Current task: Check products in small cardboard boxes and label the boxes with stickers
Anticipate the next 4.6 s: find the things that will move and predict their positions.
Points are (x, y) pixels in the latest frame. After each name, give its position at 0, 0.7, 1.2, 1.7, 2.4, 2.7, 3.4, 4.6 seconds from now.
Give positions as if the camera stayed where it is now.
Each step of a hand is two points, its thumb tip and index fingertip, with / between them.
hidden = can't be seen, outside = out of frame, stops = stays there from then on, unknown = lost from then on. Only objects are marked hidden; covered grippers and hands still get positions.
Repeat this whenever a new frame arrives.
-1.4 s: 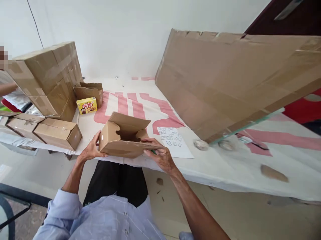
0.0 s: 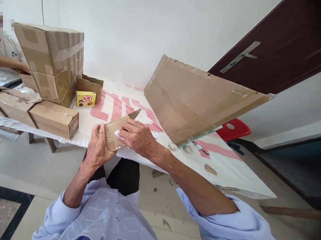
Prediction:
small empty cardboard box: (119, 133) (120, 132) (123, 132) (106, 125) (105, 126) (105, 125) (105, 126) (104, 129)
small white sticker: (117, 133) (118, 133) (135, 121) (169, 142) (154, 136) (153, 136) (152, 137) (150, 138)
left hand: (113, 149)/(105, 121) (114, 149)/(107, 122) (113, 149)/(105, 121) (98, 141)/(88, 120) (99, 142)/(85, 120) (99, 142)/(86, 121) (98, 142)/(84, 120) (93, 147)/(85, 126)
right hand: (119, 134)/(120, 138) (120, 132)/(120, 137) (137, 119)/(137, 124) (167, 141)/(167, 144) (155, 138)/(153, 141) (153, 138)/(151, 141) (153, 137)/(151, 139) (152, 139)/(148, 140)

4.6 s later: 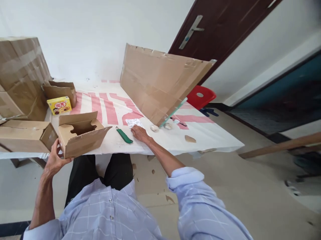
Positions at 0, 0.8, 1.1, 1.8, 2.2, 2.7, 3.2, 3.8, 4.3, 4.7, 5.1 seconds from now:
small empty cardboard box: (82, 135) (70, 140) (72, 139) (87, 134) (87, 134) (91, 135) (94, 133) (93, 134) (94, 134) (95, 133) (99, 132)
small white sticker: hidden (85, 138) (85, 138) (85, 138) (85, 138) (85, 138) (87, 138) (90, 138) (91, 138) (94, 137) (111, 124)
left hand: (74, 158)/(62, 138) (55, 162)/(61, 151) (62, 158)/(66, 149) (85, 145)/(74, 126) (95, 154)/(70, 128) (93, 154)/(78, 128) (96, 153)/(83, 127) (96, 153)/(84, 127) stops
right hand: (134, 130)/(131, 132) (96, 143)/(91, 135) (95, 144)/(93, 133) (95, 143)/(97, 137) (92, 144)/(97, 143) (93, 137)/(89, 138) (90, 135)/(91, 140) (91, 134)/(92, 139) (92, 133)/(90, 138) (94, 133)/(96, 140) (111, 121)/(112, 125)

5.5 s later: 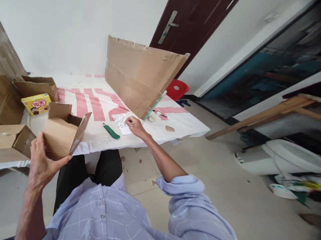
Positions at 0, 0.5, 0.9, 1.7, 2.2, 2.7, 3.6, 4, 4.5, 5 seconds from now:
small empty cardboard box: (64, 132) (67, 128) (66, 130) (64, 131) (61, 140) (54, 150) (70, 135) (40, 115) (44, 101) (46, 90)
small white sticker: (127, 121) (125, 124) (123, 125) (121, 126) (120, 127) hidden hidden hidden hidden hidden
left hand: (72, 153)/(46, 128) (71, 151)/(50, 130) (73, 154)/(46, 130) (71, 155)/(44, 129) (56, 168)/(35, 145) (53, 173)/(34, 154) (57, 150)/(50, 135) (59, 132)/(51, 129) unknown
right hand: (126, 121)/(126, 123) (126, 125)/(125, 127) (124, 127)/(123, 129) (123, 128)/(121, 129) (122, 128)/(118, 127) (88, 147)/(83, 143) (85, 145)/(84, 128) unknown

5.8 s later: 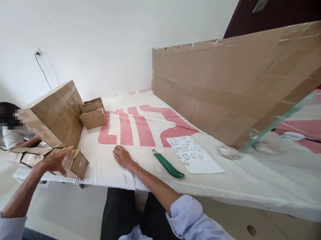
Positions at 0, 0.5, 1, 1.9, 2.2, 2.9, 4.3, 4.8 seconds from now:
small cardboard box with green bottle: (68, 163) (80, 165) (108, 168) (108, 169) (109, 170) (109, 169) (109, 166) (108, 164)
green utility knife: (168, 165) (168, 165) (168, 165) (141, 157) (127, 155) (119, 152) (155, 173) (155, 173)
left hand: (63, 173)/(74, 147) (83, 171)/(87, 150) (93, 167)/(87, 151) (94, 173)/(94, 162) (95, 175)/(94, 163) (96, 175)/(94, 162) (98, 184)/(92, 153) (99, 179)/(92, 152)
right hand: (116, 154)/(113, 155) (112, 166)/(110, 155) (145, 168)/(145, 157) (141, 157)/(141, 157) (125, 157)/(126, 159) (115, 154)/(123, 154) (136, 180)/(134, 185) (129, 177)/(131, 180)

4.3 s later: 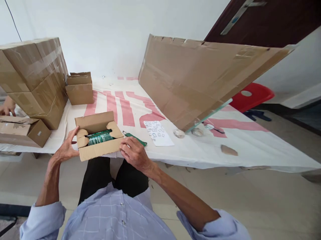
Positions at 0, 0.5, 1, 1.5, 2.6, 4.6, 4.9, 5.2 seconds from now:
small cardboard box with green bottle: (99, 137) (98, 134) (102, 135) (105, 139) (107, 137) (101, 132) stops
small white sticker: hidden hidden hidden hidden (103, 142) (165, 134) (163, 135) (161, 135)
left hand: (87, 151)/(81, 125) (89, 146)/(82, 123) (93, 149)/(83, 126) (90, 163)/(78, 132) (108, 156)/(97, 133) (96, 149)/(86, 135) (95, 152)/(85, 136) (97, 151)/(87, 136)
right hand: (122, 147)/(119, 151) (116, 146)/(116, 148) (109, 135)/(110, 137) (117, 137)/(117, 135) (107, 143)/(108, 144) (164, 134)/(164, 137) (164, 135)/(162, 138) (162, 136)/(161, 139)

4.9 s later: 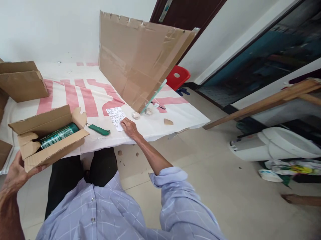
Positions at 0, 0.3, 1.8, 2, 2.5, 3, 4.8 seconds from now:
small cardboard box with green bottle: (52, 138) (52, 138) (62, 139) (64, 140) (55, 143) (57, 144) (54, 134)
small white sticker: hidden hidden hidden (39, 154) (39, 154) (63, 142) (124, 120)
left hand: (49, 162)/(35, 146) (50, 162)/(37, 146) (49, 168)/(32, 146) (52, 169)/(34, 146) (65, 166)/(42, 139) (66, 164)/(42, 138) (49, 163)/(39, 141)
right hand: (121, 123)/(121, 126) (121, 124)/(120, 127) (117, 123)/(117, 124) (111, 121)/(111, 121) (50, 147)/(52, 148) (53, 143)/(57, 148) (123, 121)/(122, 121)

